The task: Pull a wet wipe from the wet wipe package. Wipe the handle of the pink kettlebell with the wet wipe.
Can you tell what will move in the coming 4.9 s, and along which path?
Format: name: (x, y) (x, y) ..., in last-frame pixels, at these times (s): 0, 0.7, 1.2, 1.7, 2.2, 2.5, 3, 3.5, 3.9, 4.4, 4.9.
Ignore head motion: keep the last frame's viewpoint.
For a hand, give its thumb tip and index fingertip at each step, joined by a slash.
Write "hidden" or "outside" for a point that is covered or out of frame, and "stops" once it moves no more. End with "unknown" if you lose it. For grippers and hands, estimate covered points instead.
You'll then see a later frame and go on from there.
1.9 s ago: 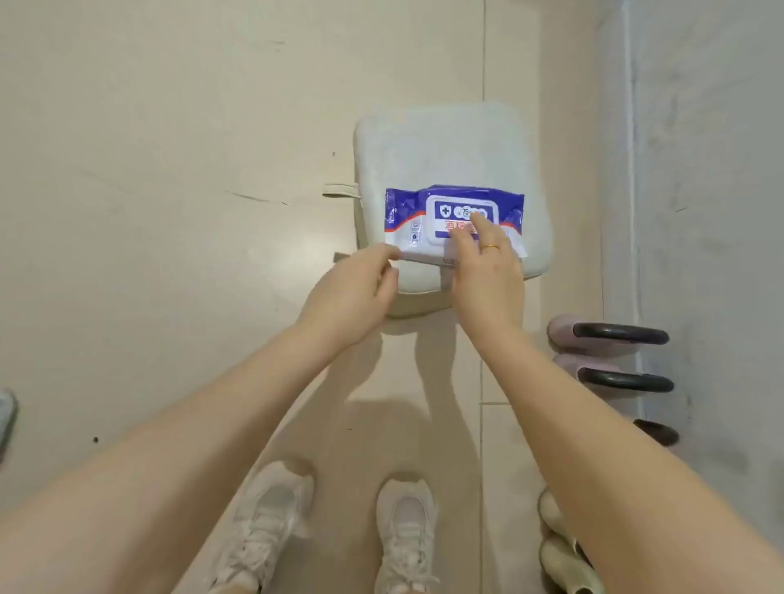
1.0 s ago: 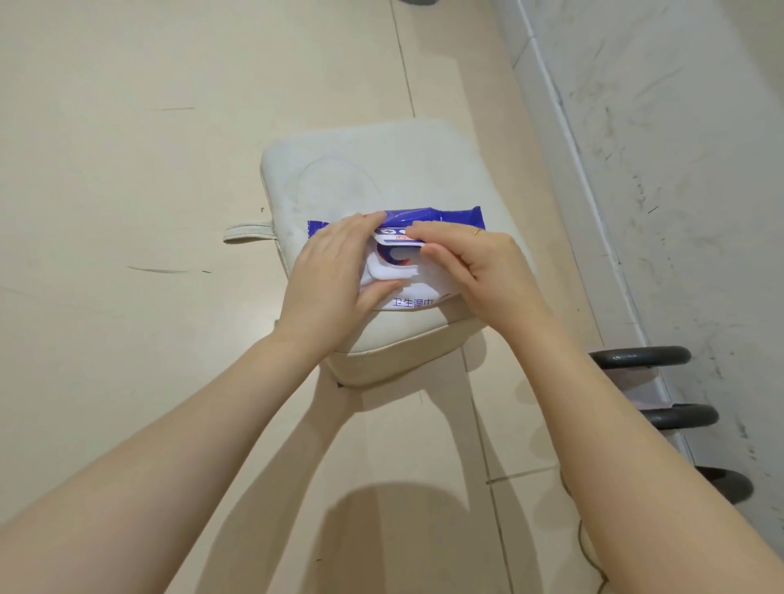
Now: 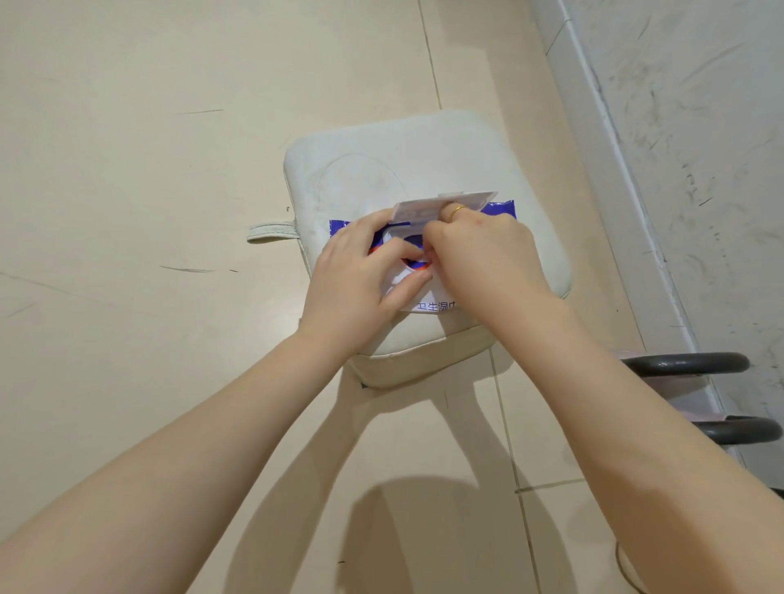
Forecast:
white wet wipe: hidden (450, 252) (451, 251) (431, 249) (503, 241) (575, 293) (591, 379) (689, 427) (706, 412) (683, 386) (647, 361)
left hand: (425, 267)/(415, 262) (423, 272)/(413, 251) (423, 273)/(413, 254) (423, 272)/(410, 252) (419, 271)/(413, 255) (417, 272)/(420, 241) (478, 301)/(452, 263) (717, 384)/(694, 413) (704, 362)/(702, 372) (672, 326)/(670, 335) (635, 305)/(640, 338)
right hand: (450, 237)/(439, 236) (472, 250)/(463, 250) (473, 248)/(466, 252) (451, 243)/(451, 252) (535, 231)/(522, 229) (597, 250)/(594, 242) (655, 333)/(617, 354) (701, 393)/(678, 372) (761, 428)/(717, 417) (745, 384)/(694, 376) (641, 352)/(639, 355)

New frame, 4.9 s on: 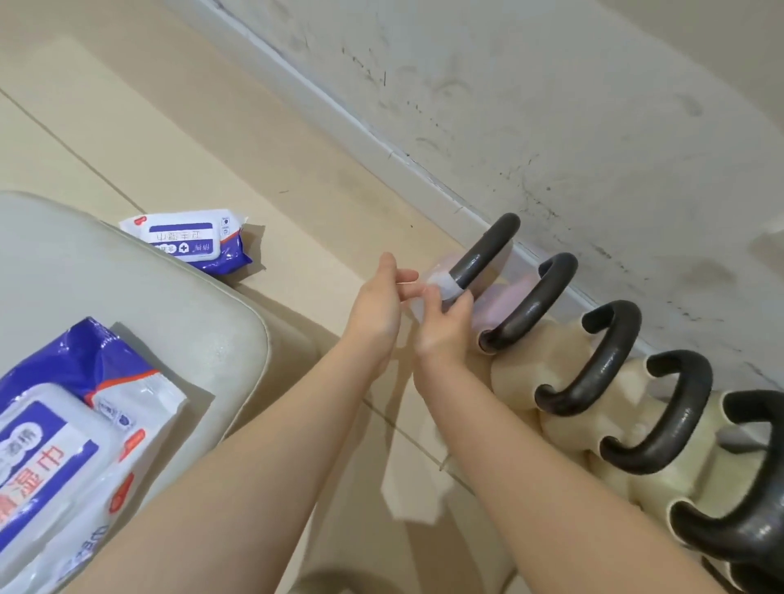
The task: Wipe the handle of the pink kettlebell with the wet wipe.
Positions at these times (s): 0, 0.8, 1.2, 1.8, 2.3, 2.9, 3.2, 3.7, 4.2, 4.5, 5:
white wet wipe: (440, 289) (453, 272) (451, 254) (480, 233) (465, 259) (444, 284) (441, 297) (454, 286) (486, 263) (497, 242) (479, 242)
pink kettlebell with black handle: (466, 267) (459, 267) (472, 258) (459, 272) (451, 286) (473, 260) (468, 267) (457, 282) (459, 298) (458, 294) (457, 274)
left hand: (385, 255)/(420, 274) (368, 265)/(402, 281) (344, 268)/(380, 280) (384, 289)/(403, 284) (401, 286)/(418, 276) (467, 292)/(438, 280) (464, 306)/(426, 247) (450, 311)/(431, 272) (451, 348)/(450, 321) (452, 336)/(444, 315) (454, 308)/(446, 279)
right hand: (429, 286)/(432, 288) (442, 277)/(485, 246) (436, 291)/(438, 290) (437, 289)/(444, 268) (477, 258)/(467, 237) (480, 323)/(455, 276) (469, 323)/(451, 277) (447, 300)/(431, 259) (505, 240)/(491, 246) (507, 243)/(497, 242) (481, 222)/(460, 253)

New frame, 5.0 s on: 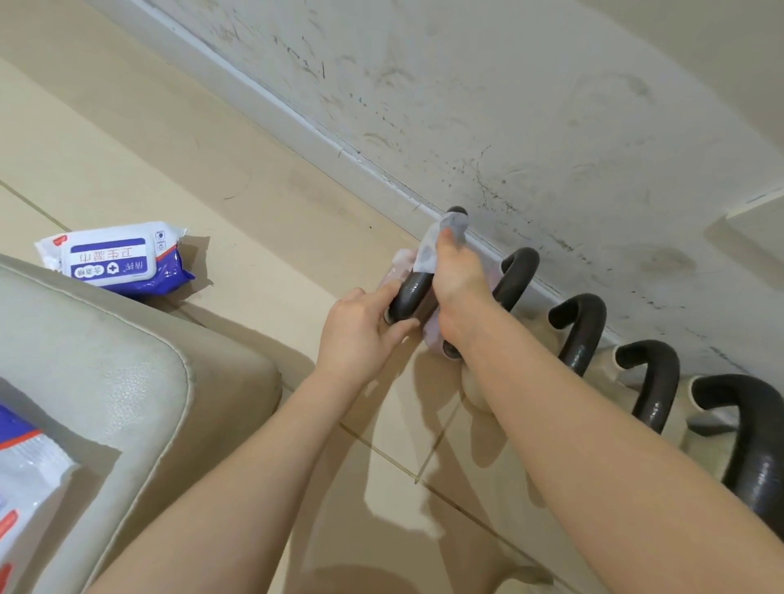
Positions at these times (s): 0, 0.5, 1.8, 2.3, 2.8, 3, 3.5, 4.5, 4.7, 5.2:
white wet wipe: (437, 242) (404, 288) hidden hidden (486, 311) (525, 280) (512, 276) (500, 294) (498, 297) (482, 323)
left hand: (415, 315)/(405, 283) (375, 331)/(369, 284) (411, 363)/(417, 326) (403, 363)/(401, 331) (439, 336)/(447, 322) (464, 340)/(465, 324) (490, 328)/(482, 348) (487, 352)/(463, 366) (493, 340)/(479, 360) (489, 347)/(492, 322)
right hand: (436, 221)/(419, 255) (381, 302)/(403, 290) (468, 360)/(458, 356) (462, 347)/(456, 340) (523, 301)/(492, 232) (501, 331)/(457, 291) (519, 288)/(479, 272) (509, 265)/(502, 261) (527, 272)/(489, 277) (495, 313)/(471, 295)

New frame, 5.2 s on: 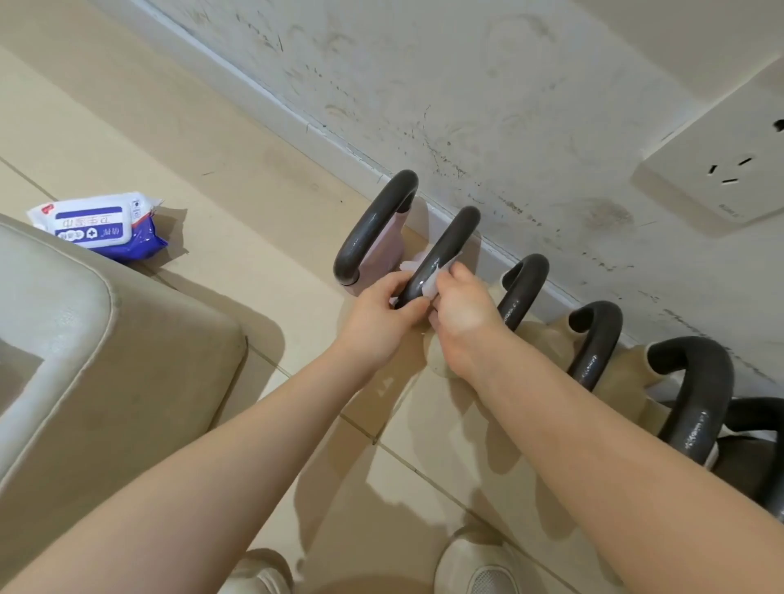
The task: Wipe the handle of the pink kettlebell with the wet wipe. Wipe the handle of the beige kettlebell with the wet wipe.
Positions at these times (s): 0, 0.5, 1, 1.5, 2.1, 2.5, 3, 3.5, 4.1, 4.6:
white wet wipe: (430, 283) (400, 319) (426, 274) (408, 260) (444, 210) (450, 197) (485, 274) (465, 232) (532, 377) (507, 339)
left hand: (427, 301)/(433, 278) (359, 309)/(364, 288) (355, 316)/(369, 298) (328, 317)/(352, 300) (383, 297)/(399, 285) (429, 285)/(415, 269) (438, 300)/(422, 287) (439, 287)/(426, 282) (489, 350)/(486, 325) (483, 349)/(480, 326)
right hand: (441, 272)/(420, 257) (404, 308)/(402, 296) (420, 326)/(428, 260) (384, 313)/(408, 271) (456, 252)/(425, 235) (483, 248)/(436, 198) (493, 235)/(469, 227) (492, 235)/(464, 230) (567, 360)/(548, 372) (538, 333)/(502, 330)

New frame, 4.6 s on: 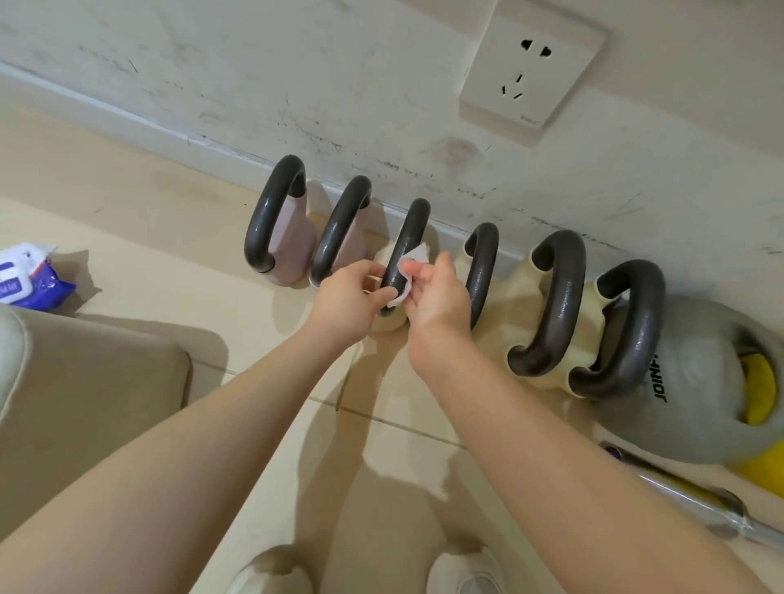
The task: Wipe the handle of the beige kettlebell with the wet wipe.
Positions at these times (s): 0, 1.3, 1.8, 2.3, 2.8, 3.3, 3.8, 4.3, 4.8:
white wet wipe: (408, 272) (391, 310) (387, 281) (384, 251) (400, 222) (396, 232) (399, 249) (387, 223) (433, 217)
left hand: (393, 287)/(388, 271) (356, 266)/(385, 287) (304, 266)/(345, 279) (323, 264)/(360, 279) (337, 269)/(371, 292) (414, 269)/(399, 277) (418, 286)/(400, 300) (400, 303)/(394, 308) (412, 280)/(401, 296)
right hand: (431, 259)/(401, 265) (387, 316)/(378, 293) (386, 287)/(385, 299) (409, 271)/(403, 267) (401, 257)/(391, 234) (418, 249)/(388, 244) (402, 242)/(398, 257) (389, 196)/(401, 230) (442, 190)/(415, 210)

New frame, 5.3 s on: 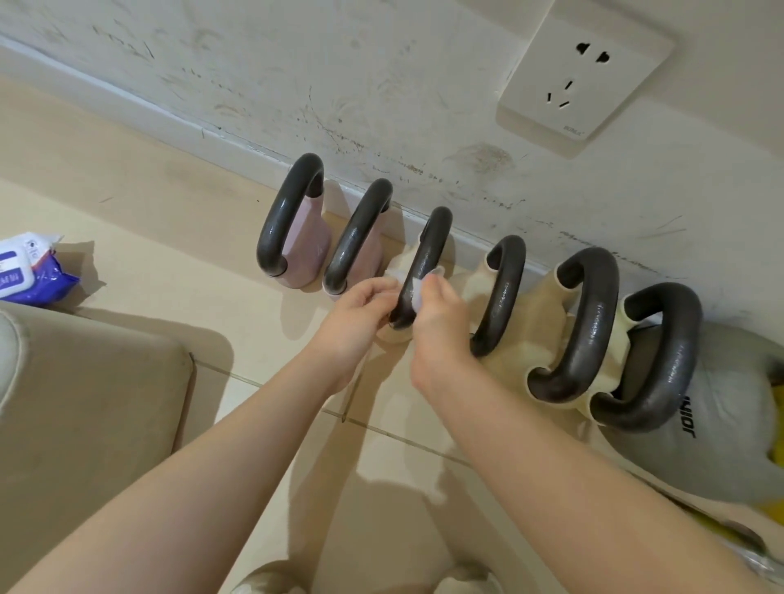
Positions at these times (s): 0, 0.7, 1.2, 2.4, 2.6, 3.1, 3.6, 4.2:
white wet wipe: (416, 289) (429, 302) hidden (400, 286) (415, 289) (468, 353) (490, 357) (518, 344)
left hand: (402, 294)/(410, 291) (356, 278)/(395, 303) (324, 281)/(363, 287) (357, 275)/(402, 288) (342, 281)/(367, 293) (458, 359)/(449, 368) (464, 327)/(472, 336) (494, 326)/(496, 318)
right hand: (431, 273)/(414, 267) (401, 322)/(420, 272) (387, 349)/(378, 328) (388, 313)/(390, 288) (395, 324)/(389, 326) (482, 322)/(469, 346) (510, 357)/(512, 362) (520, 341)/(522, 344)

